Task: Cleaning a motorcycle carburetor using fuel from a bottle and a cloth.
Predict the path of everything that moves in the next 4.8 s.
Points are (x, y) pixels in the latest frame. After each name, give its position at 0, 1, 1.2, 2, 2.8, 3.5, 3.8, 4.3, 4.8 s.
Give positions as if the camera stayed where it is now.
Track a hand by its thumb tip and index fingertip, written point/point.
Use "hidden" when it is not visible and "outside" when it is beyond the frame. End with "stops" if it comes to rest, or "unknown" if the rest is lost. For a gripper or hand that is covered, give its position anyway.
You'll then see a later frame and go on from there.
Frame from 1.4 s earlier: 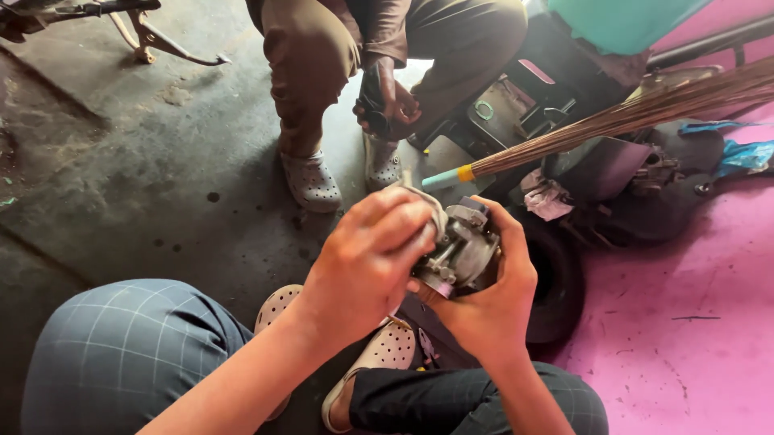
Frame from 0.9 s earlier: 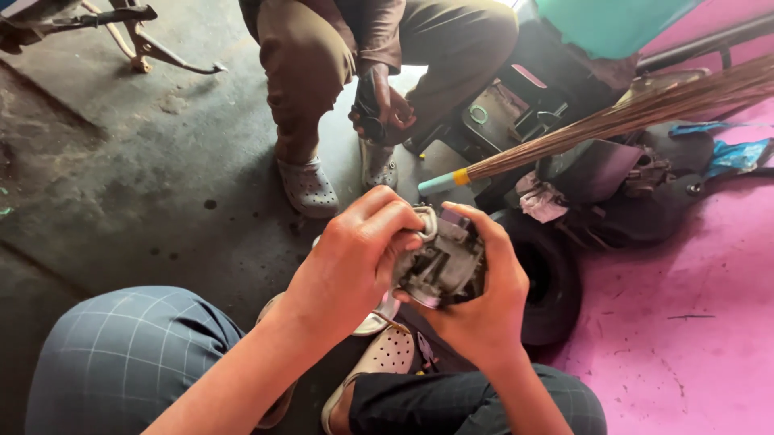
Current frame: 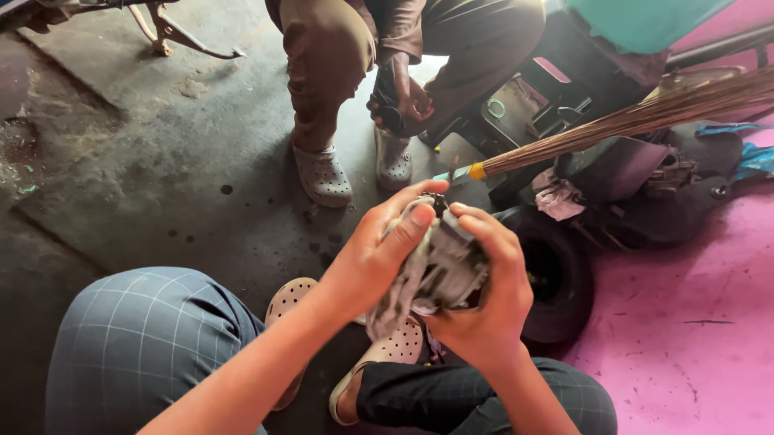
metal carburetor: (451, 263) (591, 236) (559, 239) (468, 259) (437, 232) (411, 239) (407, 243) (399, 259) (377, 238)
grey cleaning cloth: (402, 280) (291, 166) (361, 198) (398, 245) (482, 318) (439, 299) (433, 300) (460, 272) (645, 278)
left hand: (427, 214)/(446, 188) (270, 116)/(301, 125) (324, 183)/(357, 172) (420, 246)/(430, 240) (485, 299)/(523, 239) (427, 260)/(399, 230) (423, 233)/(383, 244) (417, 220)/(388, 231) (347, 177)/(365, 191)
right hand: (407, 282)/(462, 229) (587, 292)/(636, 205) (575, 300)/(589, 194) (442, 314)/(517, 207) (427, 298)/(438, 257) (439, 297)/(435, 257) (437, 302)/(440, 269) (481, 255)/(461, 208) (711, 249)/(638, 255)

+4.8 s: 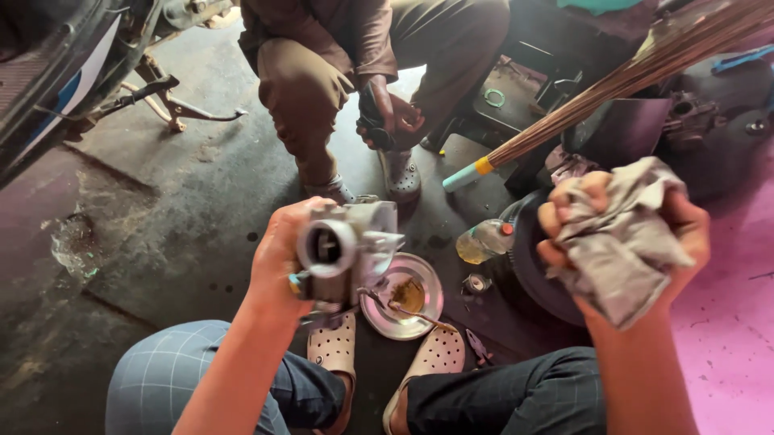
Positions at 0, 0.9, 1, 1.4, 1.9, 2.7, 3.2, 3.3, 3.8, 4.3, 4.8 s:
metal carburetor: (346, 257) (384, 276) (387, 275) (389, 271) (374, 260) (406, 287) (383, 269) (386, 270) (414, 301) (436, 320) (442, 276)
grey cleaning cloth: (619, 239) (453, 293) (464, 286) (460, 290) (508, 289) (432, 306) (421, 284) (438, 294) (436, 268) (462, 264) (487, 237)
left hand: (304, 207)/(324, 216) (343, 225)/(360, 262) (338, 223)/(347, 266) (334, 223)/(336, 266) (330, 224)/(351, 234) (384, 253)/(368, 291) (360, 225)/(349, 259) (359, 224)/(351, 259) (395, 246)/(390, 263) (415, 289)/(403, 292) (433, 280)/(408, 242)
right hand: (680, 194)/(607, 217) (432, 272)/(443, 240) (449, 270)/(449, 252) (440, 298)/(440, 255) (505, 274)/(515, 251) (413, 310)/(447, 284) (436, 292)/(434, 266) (436, 276)/(442, 268) (426, 260)/(419, 246) (461, 237)/(433, 238) (474, 243)/(446, 228)

